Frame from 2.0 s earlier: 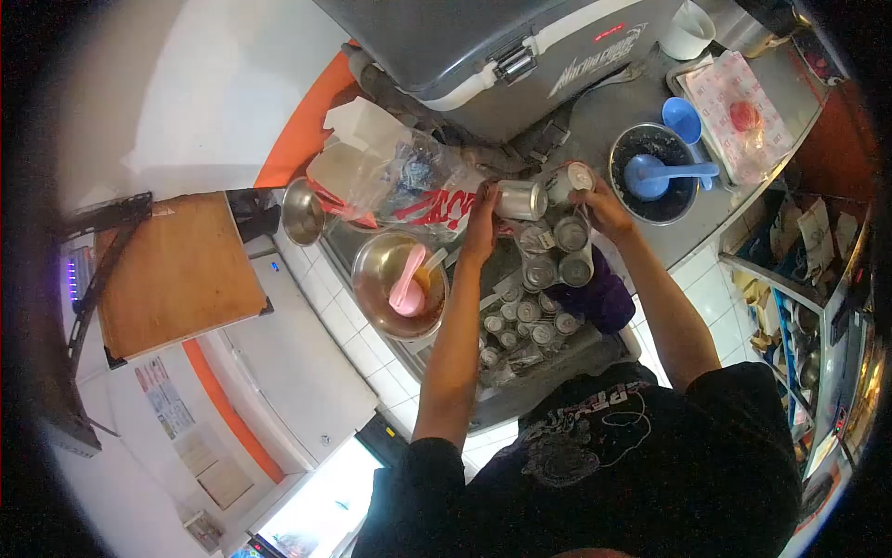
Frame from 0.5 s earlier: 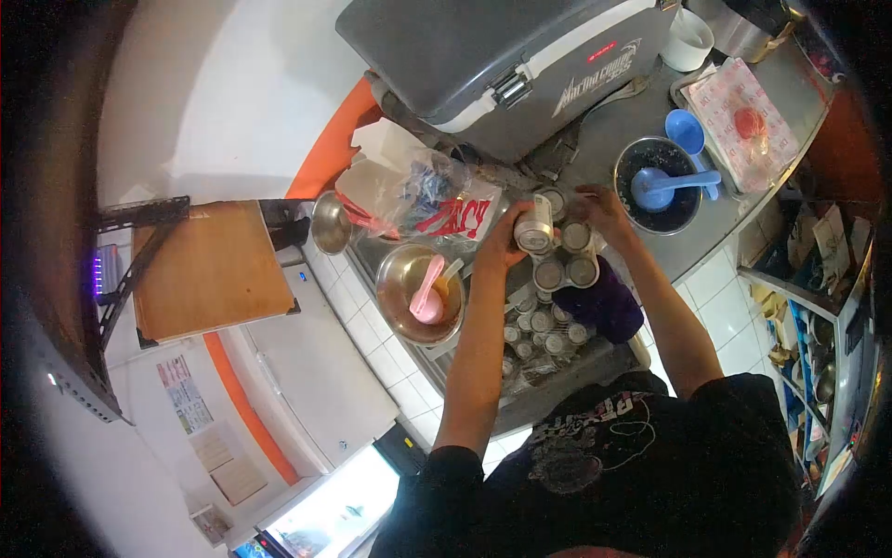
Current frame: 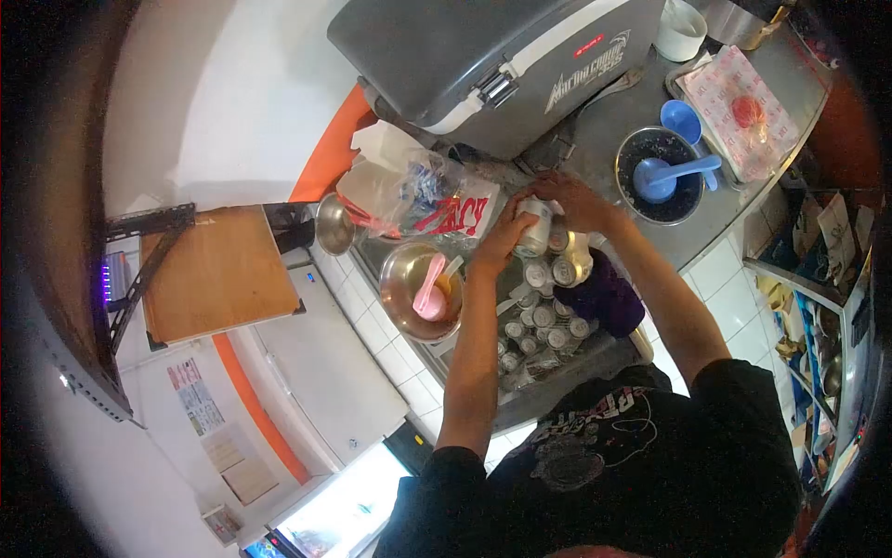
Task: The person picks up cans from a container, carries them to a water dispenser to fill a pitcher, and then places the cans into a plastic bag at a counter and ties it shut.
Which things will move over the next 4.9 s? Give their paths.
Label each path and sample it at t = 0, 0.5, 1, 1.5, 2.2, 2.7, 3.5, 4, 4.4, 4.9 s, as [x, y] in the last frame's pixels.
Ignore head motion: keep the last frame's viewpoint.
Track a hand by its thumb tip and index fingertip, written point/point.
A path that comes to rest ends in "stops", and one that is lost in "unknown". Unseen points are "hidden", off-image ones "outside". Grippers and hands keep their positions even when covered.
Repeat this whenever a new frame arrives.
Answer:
silver can with green label: [534, 226] [492, 310] [510, 326] [463, 424] [454, 500] [459, 530] [469, 536] [475, 538] [479, 542] [492, 545]
silver can with green label: hidden [560, 200] [522, 254] [479, 389] [455, 477] [459, 511] [468, 518] [475, 521] [477, 524] [480, 532]
plastic-wrapped pack of cans: [556, 254] [556, 254] [556, 254] [564, 226] [555, 297] [577, 293] [577, 293] [577, 293] [577, 293] hidden
dark purple cloth: [605, 297] [605, 297] [605, 297] [605, 297] [605, 297] [605, 297] [605, 297] [585, 305] [493, 318] [506, 377]
sliding glass freezer lid: hidden hidden hidden [490, 269] [490, 269] [490, 269] [490, 269] [490, 269] [490, 286] [490, 297]
left hand: [533, 223]/[535, 197] [490, 307]/[488, 282] [498, 342]/[504, 283] [443, 441]/[444, 392] [445, 513]/[435, 485] [450, 542]/[443, 514] [462, 547]/[452, 527] [467, 548]/[457, 529] [473, 555]/[460, 535] [491, 556]/[477, 537]
right hand: [547, 212]/[532, 180] [553, 202]/[554, 178] [540, 228]/[534, 230] [584, 233]/[584, 207] [542, 335]/[546, 306] [489, 329]/[494, 321] [501, 327]/[498, 315] [597, 305]/[595, 290] [495, 350]/[480, 338] [511, 362]/[507, 355]

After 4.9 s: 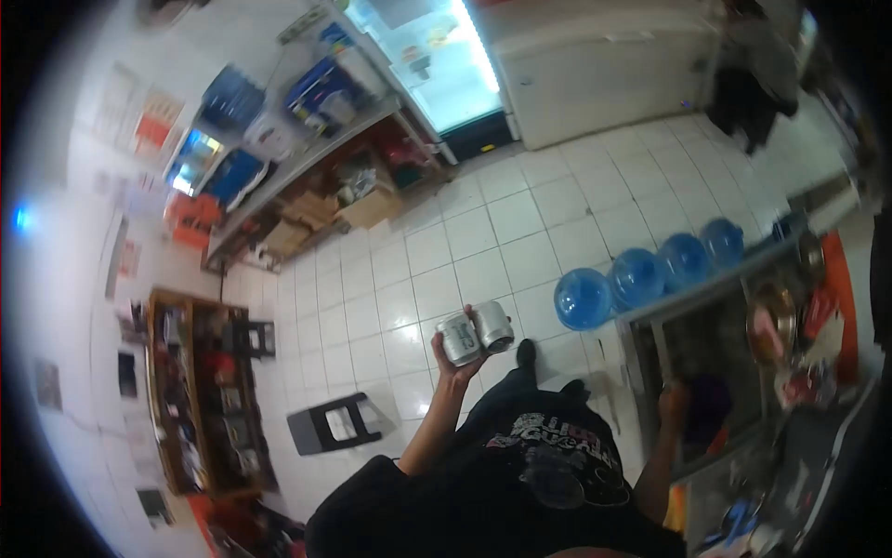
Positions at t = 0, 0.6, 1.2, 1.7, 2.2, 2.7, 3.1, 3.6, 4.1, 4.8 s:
silver can with green label: [459, 339] [385, 310] [332, 251] [316, 176] [381, 108] [524, 66] [645, 73] [779, 100] [808, 92] hidden
silver can with green label: [492, 325] [406, 295] [350, 235] [338, 170] [392, 108] [538, 62] [679, 98] [792, 166] [841, 119] hidden
left hand: [435, 336]/[470, 307] [364, 309]/[392, 284] [317, 248]/[343, 232] [302, 175]/[324, 165] [370, 105]/[390, 102] [520, 69]/[529, 67] [649, 67]/[652, 77] [781, 94]/[782, 104] [810, 88]/[807, 92] unknown
right hand: [668, 389]/[674, 385] [610, 336]/[619, 328] [350, 243]/[360, 231] [333, 173]/[346, 168] [380, 110]/[396, 110] [526, 57]/[548, 63] [679, 88]/[684, 105] [797, 161]/[794, 174] [843, 115]/[843, 123] unknown

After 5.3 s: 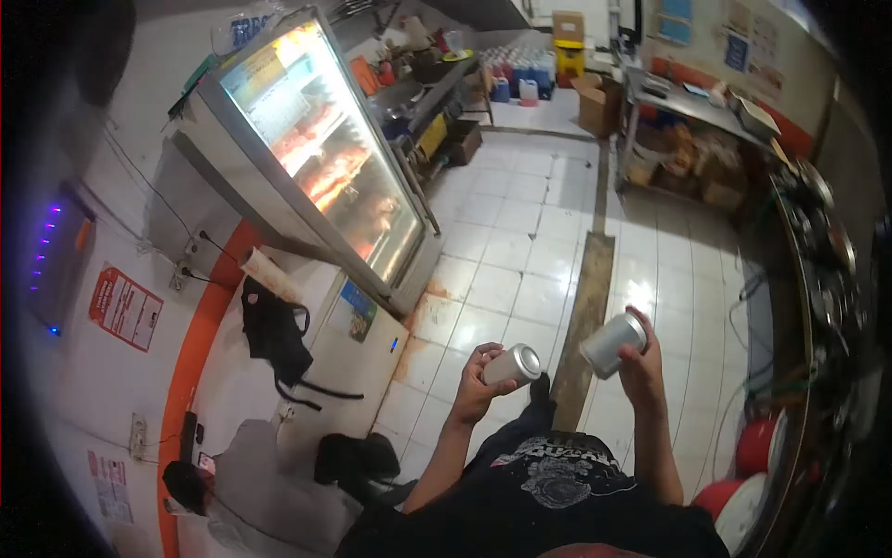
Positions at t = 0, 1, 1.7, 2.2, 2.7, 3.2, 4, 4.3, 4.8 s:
silver can with green label: [511, 367] [534, 109] [490, 76] [456, 82] [440, 53] [446, 45] [489, 80] [507, 117] [535, 244]
silver can with green label: [613, 345] [532, 93] [482, 70] [439, 83] [424, 54] [448, 43] [484, 87] [510, 122] hidden
clear plastic pitcher: hidden [455, 36] [455, 36] [452, 40] [447, 31] [448, 38] [496, 78] [504, 99] [547, 211]
left hand: [517, 385]/[500, 346] [543, 110]/[525, 101] [489, 69]/[485, 75] [444, 77]/[442, 88] [430, 49]/[430, 59] [453, 44]/[440, 47] [490, 74]/[484, 84] [518, 120]/[502, 127] [552, 248]/[540, 262]
right hand: [627, 348]/[627, 309] [532, 86]/[527, 85] [494, 43]/[492, 48] [456, 38]/[466, 47] [456, 34]/[456, 35] [448, 41]/[442, 43] [480, 87]/[478, 96] [488, 114]/[488, 128] [514, 230]/[519, 250]

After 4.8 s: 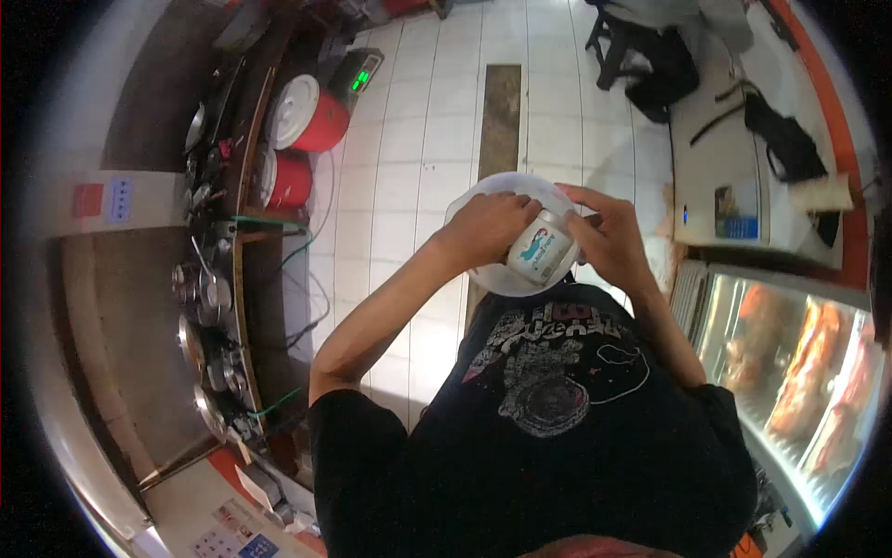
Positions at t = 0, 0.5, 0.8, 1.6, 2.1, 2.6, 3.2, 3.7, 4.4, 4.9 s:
silver can with green label: [541, 248] [490, 9] outside outside outside outside hidden hidden hidden hidden
clear plastic pitcher: [516, 234] outside outside outside outside hidden hidden hidden hidden hidden
left hand: [515, 245]/[529, 217] [467, 28]/outside outside outside outside outside unknown
right hand: [571, 219]/[557, 196] outside outside outside outside unknown

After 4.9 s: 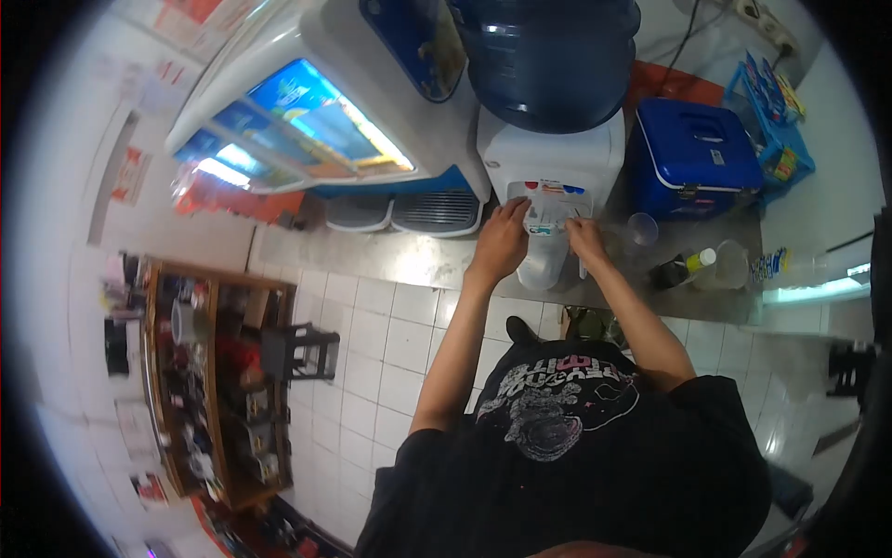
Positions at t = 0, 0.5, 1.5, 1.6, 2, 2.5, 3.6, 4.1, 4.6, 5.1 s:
left hand: [521, 229]/[527, 203] [533, 217]/[536, 180] [541, 211]/[542, 185] [541, 213]/[541, 187] [543, 214]/[544, 186] [538, 218]/[544, 188] stops
right hand: [567, 219]/[565, 228] [580, 215]/[583, 208] stops

